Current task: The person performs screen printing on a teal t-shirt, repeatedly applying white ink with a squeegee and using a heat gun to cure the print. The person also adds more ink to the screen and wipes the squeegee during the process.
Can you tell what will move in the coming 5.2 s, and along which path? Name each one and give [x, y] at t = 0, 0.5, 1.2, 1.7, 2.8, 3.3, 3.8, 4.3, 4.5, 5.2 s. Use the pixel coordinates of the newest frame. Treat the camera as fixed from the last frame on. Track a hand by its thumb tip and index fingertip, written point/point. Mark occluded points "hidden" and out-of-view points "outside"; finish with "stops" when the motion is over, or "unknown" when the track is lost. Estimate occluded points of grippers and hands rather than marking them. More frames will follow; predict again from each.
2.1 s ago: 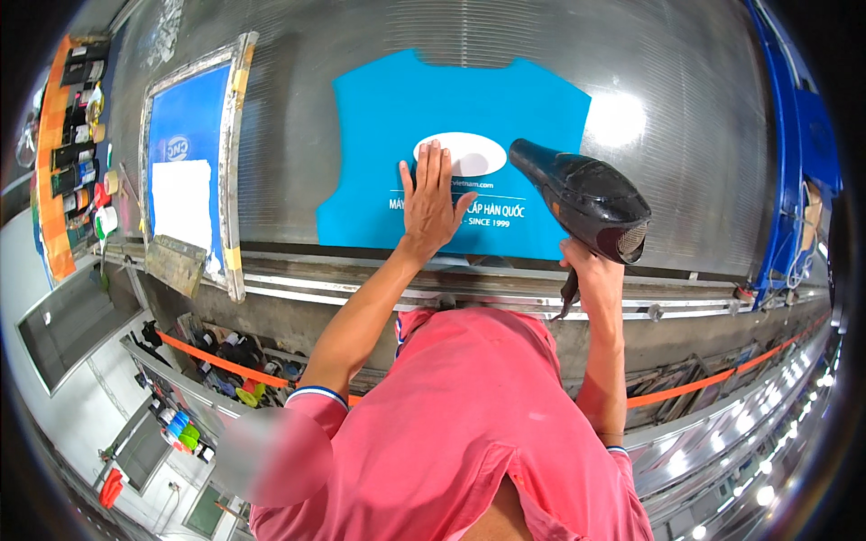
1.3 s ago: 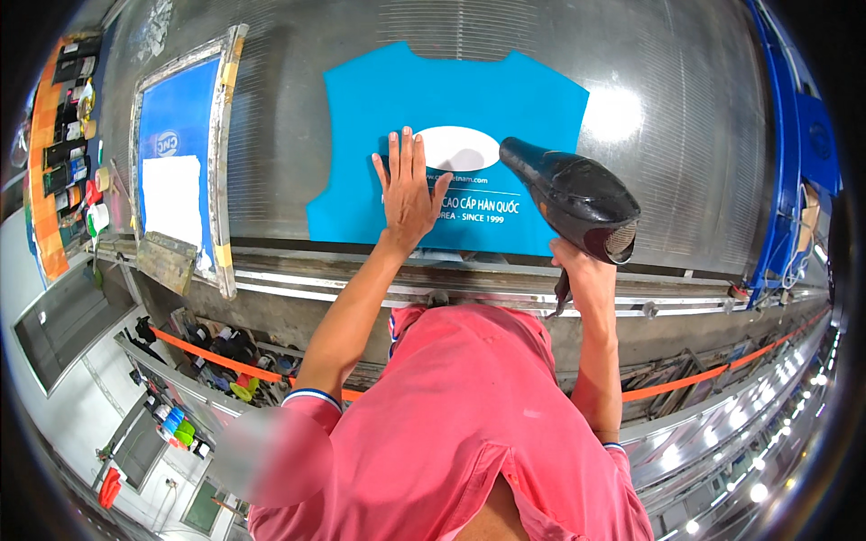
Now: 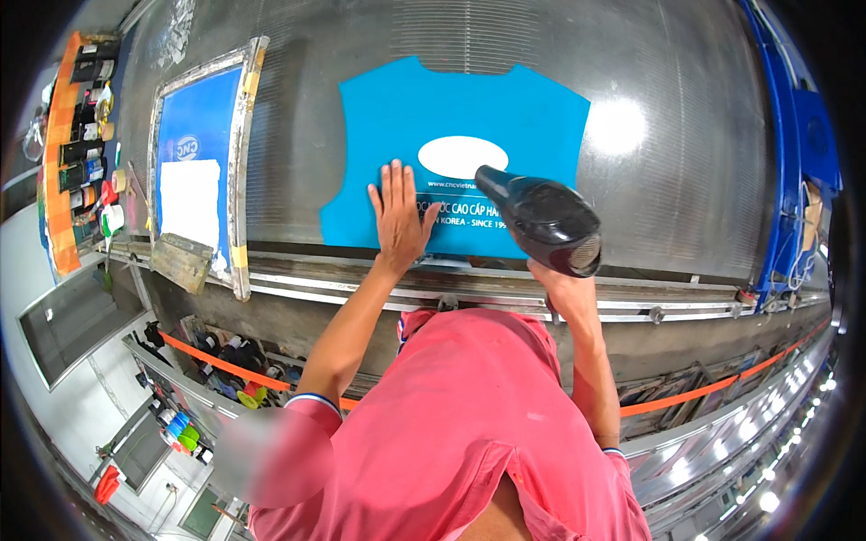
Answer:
black hair dryer: [545, 219] [531, 276] [576, 288] [581, 291] [512, 286] [561, 241] [571, 215] [564, 192] [562, 196] [576, 217]
left hand: [437, 202]/[406, 168] [417, 214]/[380, 187] [397, 224]/[359, 201] [392, 224]/[354, 203] [393, 245]/[358, 224] [457, 215]/[425, 176] [485, 205]/[451, 162] [474, 185]/[440, 146] [464, 189]/[439, 152] [439, 147]/[421, 115]
right hand: [532, 259]/[538, 243] [519, 310]/[531, 265] [553, 324]/[577, 290] [560, 325]/[580, 291] [517, 320]/[524, 278] [547, 276]/[559, 252] [555, 254]/[558, 244] [548, 234]/[549, 233] [533, 239]/[534, 234] [537, 237]/[543, 225]

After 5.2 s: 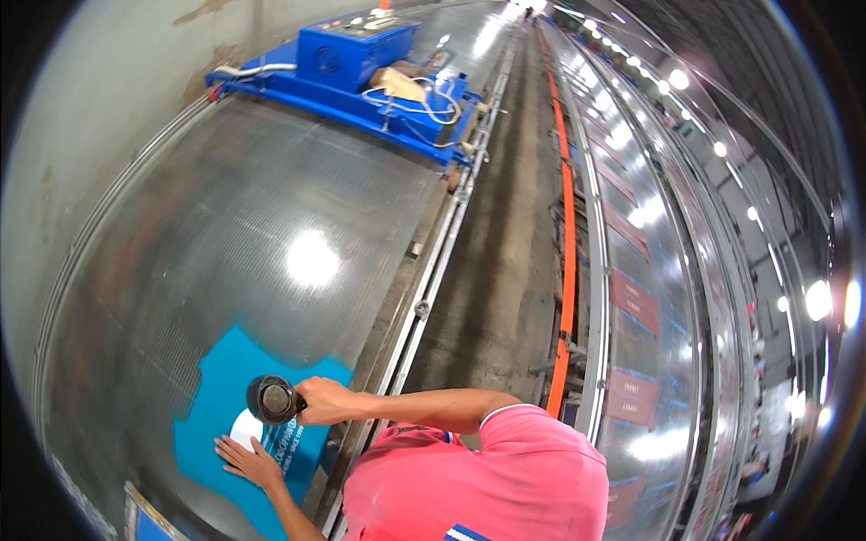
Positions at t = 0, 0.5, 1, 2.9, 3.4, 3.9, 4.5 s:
black hair dryer: [273, 399] [249, 455] [326, 309] [389, 238] stops
blue mesh screen printing frame: [152, 522] [152, 522] [152, 522] outside [230, 431] [232, 428] [242, 434]
wooden squeegee: hidden hidden hidden outside [287, 485] [290, 481] [296, 492]
left hand: [249, 438]/[223, 437] [269, 485]/[243, 487] [272, 441]/[242, 437] outside [310, 467]/[301, 465] [308, 474]/[306, 469] [315, 475]/[310, 463]
right hand: [303, 418]/[302, 407] [284, 465]/[279, 456] [341, 343]/[350, 329] [191, 490]/[184, 463] [284, 323]/[283, 304] [289, 330]/[288, 310] [285, 332]/[290, 317]

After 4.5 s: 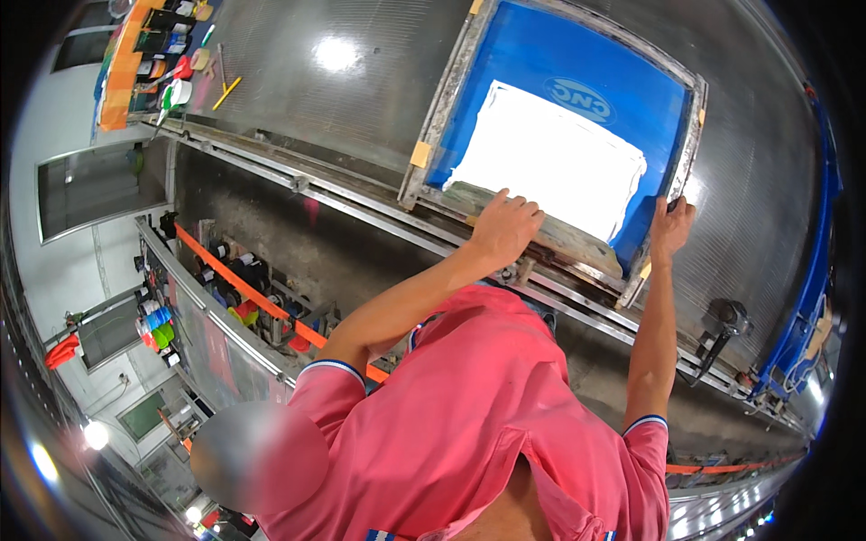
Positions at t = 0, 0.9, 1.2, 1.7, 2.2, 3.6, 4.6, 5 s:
wooden squeegee: [533, 229] [577, 127] [544, 207] [574, 133] [529, 230] [572, 126] [560, 157] [556, 169]
left hand: [520, 226]/[533, 220] [510, 103]/[521, 97] [474, 183]/[498, 172] [503, 106]/[516, 106] [463, 209]/[487, 196] [488, 105]/[509, 102] [485, 130]/[509, 123] [482, 139]/[501, 134]
right hand: [663, 197]/[675, 202] [637, 156]/[631, 150] [603, 241]/[599, 225] [633, 161]/[629, 162] [587, 265]/[586, 250] [637, 167]/[624, 154] [626, 186]/[613, 173] [625, 206]/[615, 194]

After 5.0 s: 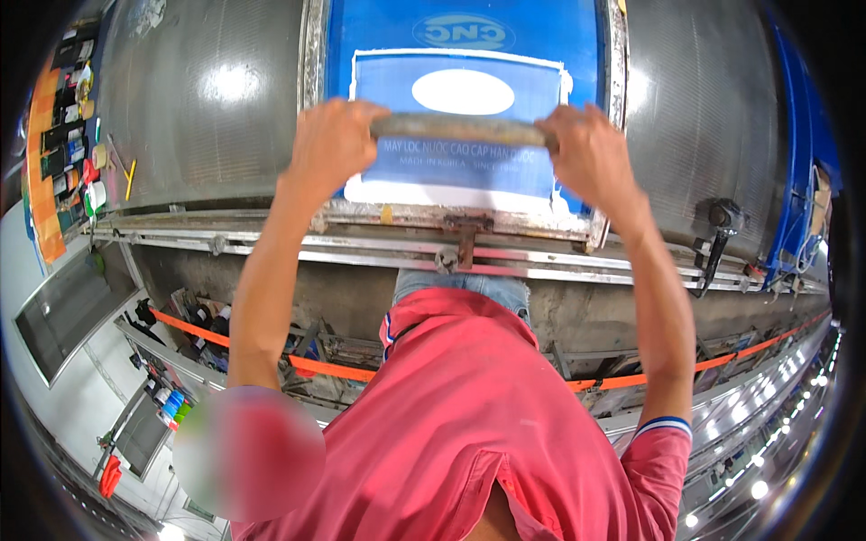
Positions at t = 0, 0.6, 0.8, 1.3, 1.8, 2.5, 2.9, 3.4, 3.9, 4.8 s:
blue mesh screen printing frame: [463, 84] [463, 84] [463, 84] [463, 84] [463, 84] [463, 84] [465, 69] [471, 77] [436, 85] [217, 101]
wooden squeegee: [461, 128] [455, 199] [468, 74] [464, 162] [457, 219] [447, 164] [434, 171] [463, 91] [443, 223] [196, 210]
left hand: [362, 130]/[384, 113] [368, 191]/[393, 168] [369, 84]/[387, 72] [366, 159]/[392, 141] [373, 214]/[396, 190] [415, 165]/[419, 162] [394, 167]/[414, 156] [429, 96]/[449, 76] [414, 243]/[430, 212] [176, 206]/[186, 200]
right hand: [561, 140]/[545, 130] [546, 199]/[529, 184] [561, 85]/[546, 84] [557, 164]/[538, 154] [544, 226]/[530, 208] [596, 120]/[627, 114] [610, 135]/[633, 128] [616, 126]/[639, 119] [624, 124]/[647, 115] [279, 135]/[295, 126]

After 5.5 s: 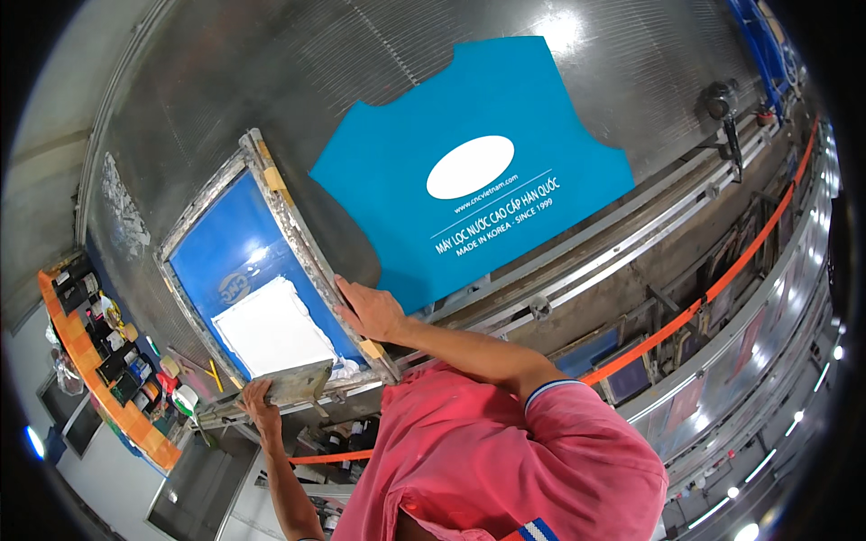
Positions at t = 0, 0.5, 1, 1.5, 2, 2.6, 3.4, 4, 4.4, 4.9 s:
black hair dryer: [721, 104] [721, 104] [721, 104] [721, 104] [707, 95] [733, 201] [626, 225] [592, 209] [590, 189] [620, 181]
blue mesh screen printing frame: [257, 277] [260, 280] [255, 287] [269, 304] stops
wooden squeegee: [271, 391] [273, 396] [301, 385] [305, 402] stops
left hand: [264, 396]/[268, 383] [291, 410]/[279, 392] [290, 405]/[283, 382] [299, 432]/[270, 435] [468, 337]/[443, 330] [419, 232]/[388, 220] [424, 232]/[393, 218] [422, 233]/[396, 218] [425, 232]/[394, 219] [448, 211]/[412, 191]
right hand: [338, 311]/[339, 276] [340, 319]/[340, 284] [340, 299]/[343, 265] [597, 188]/[608, 170] [708, 119]/[719, 114] [725, 260]/[723, 253] [623, 282]/[617, 261] [594, 269]/[588, 254] [595, 253]/[590, 242] [616, 249]/[611, 229]

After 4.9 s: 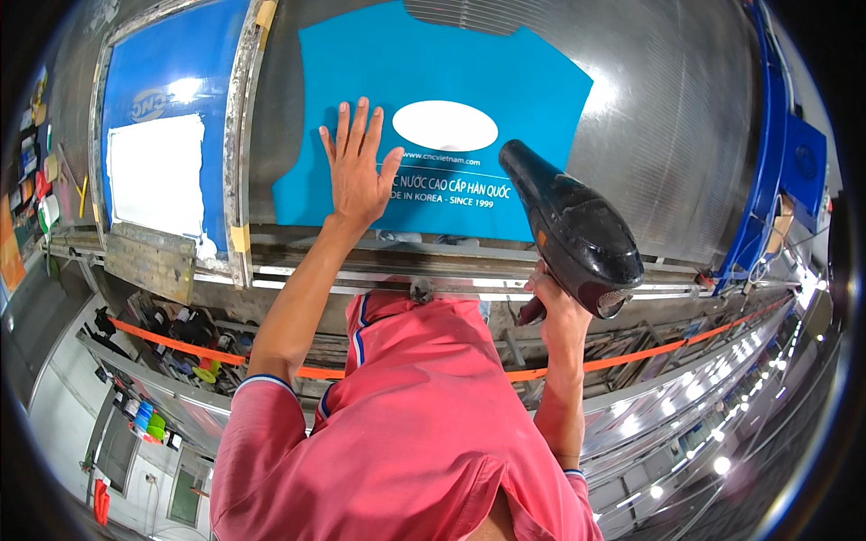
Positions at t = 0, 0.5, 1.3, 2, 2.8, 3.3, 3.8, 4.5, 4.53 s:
black hair dryer: [578, 233] [578, 232] [539, 240] [558, 207] [516, 260] [581, 294] [546, 298] [641, 316] [640, 317]
left hand: [398, 150]/[380, 110] [379, 146]/[356, 112] [371, 147]/[347, 114] [383, 152]/[355, 117] [357, 152]/[322, 127] [444, 164]/[420, 120] [377, 160]/[343, 129] [466, 175]/[450, 127] [465, 175]/[449, 128]
right hand: [532, 284]/[539, 265] [533, 281]/[537, 269] [523, 284]/[528, 269] [532, 256]/[537, 241] [518, 275]/[518, 254] [540, 304]/[545, 291] [506, 312]/[516, 286] [580, 317]/[584, 309] [578, 318]/[583, 310]

